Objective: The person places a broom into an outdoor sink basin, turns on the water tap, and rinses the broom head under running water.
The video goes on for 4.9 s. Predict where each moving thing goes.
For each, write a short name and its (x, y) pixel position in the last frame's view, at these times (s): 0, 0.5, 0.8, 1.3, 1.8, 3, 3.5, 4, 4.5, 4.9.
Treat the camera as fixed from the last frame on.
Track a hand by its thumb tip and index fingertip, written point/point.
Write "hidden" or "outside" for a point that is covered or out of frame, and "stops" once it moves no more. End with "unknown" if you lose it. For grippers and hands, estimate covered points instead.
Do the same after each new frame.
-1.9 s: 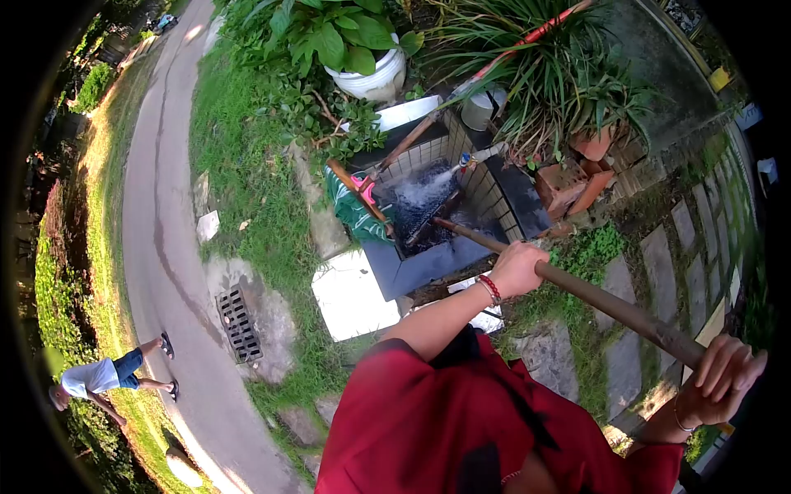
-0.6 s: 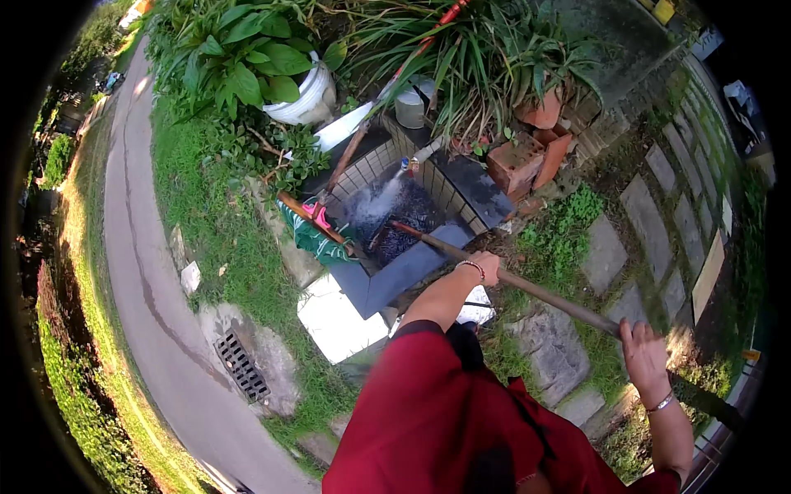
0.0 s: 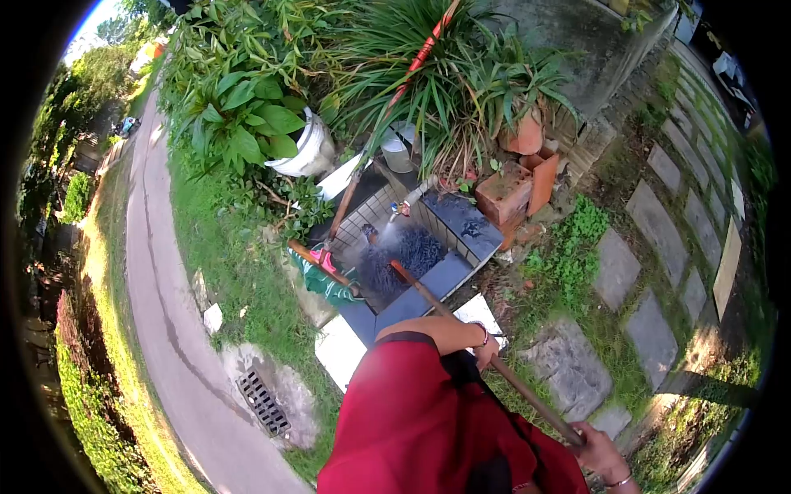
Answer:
wooden-handled mop with dark blue head: (497, 363) (517, 317) (489, 308) (492, 306) (465, 311) (423, 305) (415, 283) (426, 301) (430, 290) (498, 347)
left hand: (477, 368)/(478, 361) (508, 319)/(505, 314) (488, 306)/(490, 303) (491, 307)/(496, 305) (470, 307)/(474, 306) (454, 297)/(453, 294) (440, 276)/(439, 274) (453, 297)/(452, 295) (448, 287)/(445, 286) (477, 341)/(480, 342)
right hand: (571, 448)/(573, 431) (647, 391)/(647, 365) (588, 372)/(578, 345) (647, 352)/(631, 346) (702, 430)/(694, 434) (624, 421)/(617, 438) (572, 342)/(545, 366) (599, 357)/(587, 370) (574, 338)/(567, 350) (608, 444)/(611, 437)

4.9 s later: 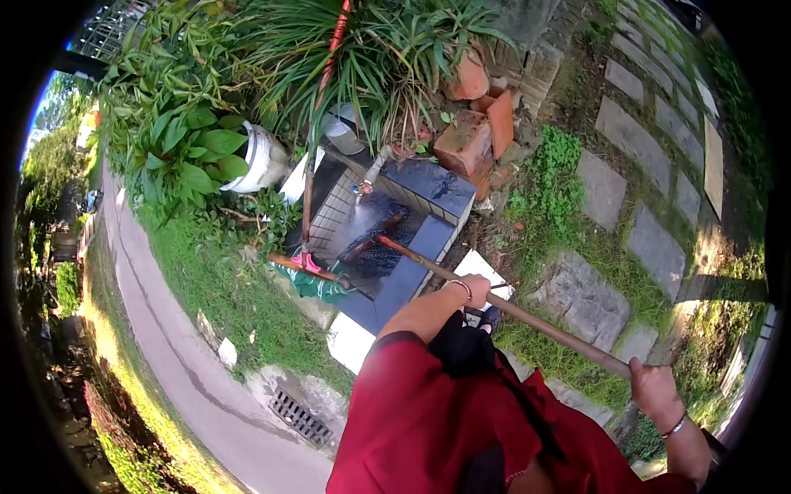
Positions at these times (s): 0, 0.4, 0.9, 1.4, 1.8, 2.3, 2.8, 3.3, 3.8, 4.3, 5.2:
wooden-handled mop with dark blue head: (498, 301) (494, 332) (497, 297) (488, 291) (494, 285) (498, 282) (513, 283) (523, 288) (500, 273) (456, 260) (435, 265)
left hand: (477, 300)/(480, 299) (471, 328)/(471, 327) (477, 300)/(474, 296) (467, 288)/(465, 286) (471, 285)/(472, 286) (479, 279)/(476, 278) (484, 282)/(482, 282) (491, 290)/(487, 287) (478, 278)/(472, 274) (454, 263)/(452, 263) (441, 262)/(445, 261)
right hand: (640, 375)/(641, 367) (603, 411)/(604, 403) (601, 366)/(598, 351) (578, 352)/(573, 332) (592, 339)/(587, 320) (607, 317)/(604, 301) (642, 334)/(639, 323) (726, 374)/(711, 384) (716, 326)/(700, 339) (636, 254)/(633, 241) (633, 241)/(637, 235)

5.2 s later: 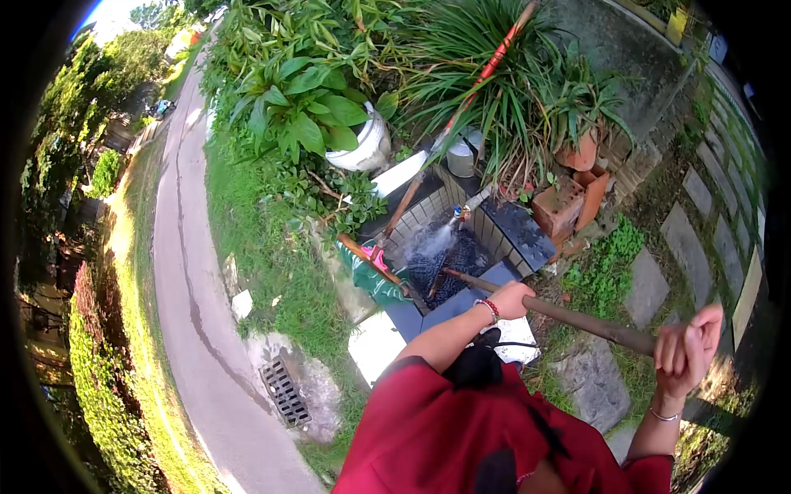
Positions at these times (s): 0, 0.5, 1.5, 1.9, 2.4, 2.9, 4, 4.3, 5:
wooden-handled mop with dark blue head: (539, 306) (545, 307) (547, 315) (524, 294) (555, 366) (553, 349) (558, 356) (540, 342) (512, 377)
left hand: (523, 306)/(525, 306) (530, 307)/(535, 306) (534, 312)/(534, 309) (515, 298)/(509, 293) (538, 363)/(536, 360) (534, 341)/(531, 333) (541, 356)/(544, 342) (530, 323)/(527, 318) (516, 340)/(519, 333)
right hand: (696, 327)/(699, 324) (722, 320)/(724, 319) (753, 334)/(752, 334) (685, 294)/(679, 298) (633, 422)/(639, 412) (622, 405)/(629, 383) (612, 423)/(608, 400) (622, 444)/(612, 419) outside

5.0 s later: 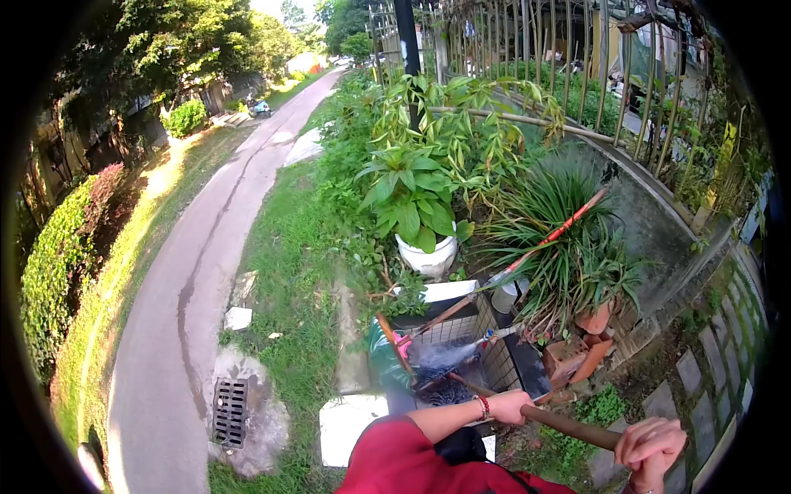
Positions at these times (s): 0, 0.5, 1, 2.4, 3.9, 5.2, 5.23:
wooden-handled mop with dark blue head: (536, 414) (533, 413) (532, 407) (548, 389) (540, 381) (547, 437) (549, 429)
left hand: (521, 420)/(524, 417) (512, 419)/(515, 416) (509, 414)/(512, 411) (526, 406)/(529, 402) (523, 396)/(517, 391) (525, 439)/(525, 433) (528, 434)/(527, 429)
right hand: (647, 432)/(628, 459) (623, 409)/(611, 424) (611, 403)/(601, 415) (657, 377)/(650, 397) (613, 363)/(606, 368) (608, 479)/(605, 475) (611, 474)/(609, 469)

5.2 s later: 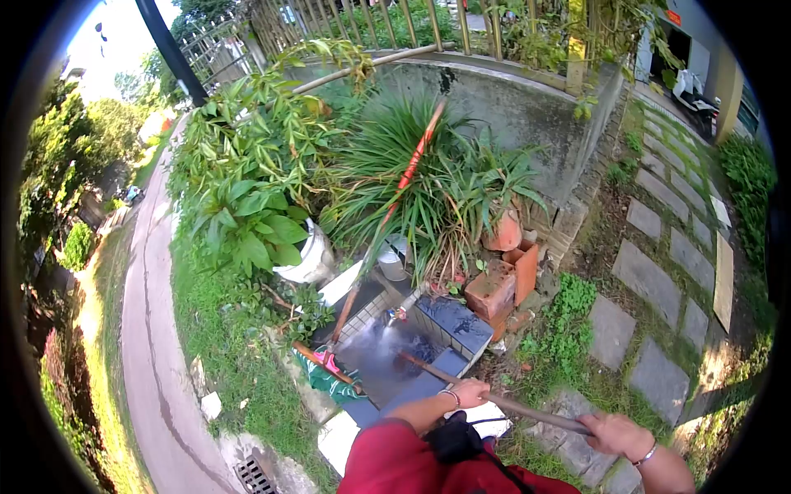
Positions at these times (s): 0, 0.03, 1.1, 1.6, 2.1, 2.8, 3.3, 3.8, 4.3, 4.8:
wooden-handled mop with dark blue head: (498, 400) (495, 394) (455, 434) (450, 428) (441, 426) (453, 445) (451, 431) (435, 425) (435, 412) (432, 414)
left hand: (486, 401)/(483, 394) (485, 396)/(481, 390) (452, 414)/(452, 410) (451, 412)/(453, 407) (443, 409)/(441, 406) (457, 419)/(454, 415) (459, 415)/(461, 411) (443, 410)/(445, 404) stops
right hand: (587, 432)/(582, 428) (587, 430)/(582, 424) outside (527, 488)/outside (497, 476)/(491, 487) outside (546, 481)/outside (493, 477)/(496, 489) (495, 441)/(499, 453) (500, 458)/(503, 473)

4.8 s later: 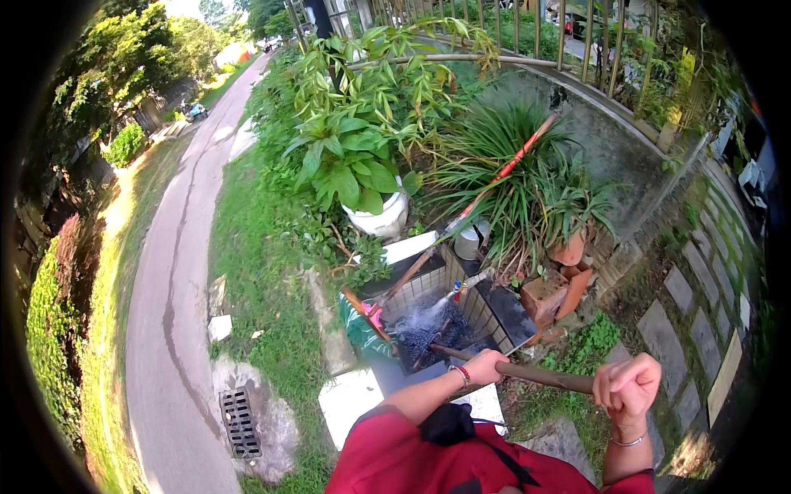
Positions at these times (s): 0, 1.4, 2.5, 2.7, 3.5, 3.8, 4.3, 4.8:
wooden-handled mop with dark blue head: (514, 369) (522, 364) (551, 411) (541, 439) (555, 368) (529, 375) (533, 362) (539, 355)
left hand: (499, 376)/(503, 373) (509, 374)/(512, 371) (529, 412)/(529, 412) (516, 434)/(517, 433) (533, 377)/(534, 376) (517, 381)/(515, 378) (508, 369)/(510, 370) (515, 365)/(515, 364)
right hand: (620, 374)/(615, 393) (661, 366)/(653, 395) (646, 460)/(649, 457) outside (668, 407)/(669, 391) (602, 411)/(598, 401) (623, 381)/(619, 368) (641, 366)/(635, 346)

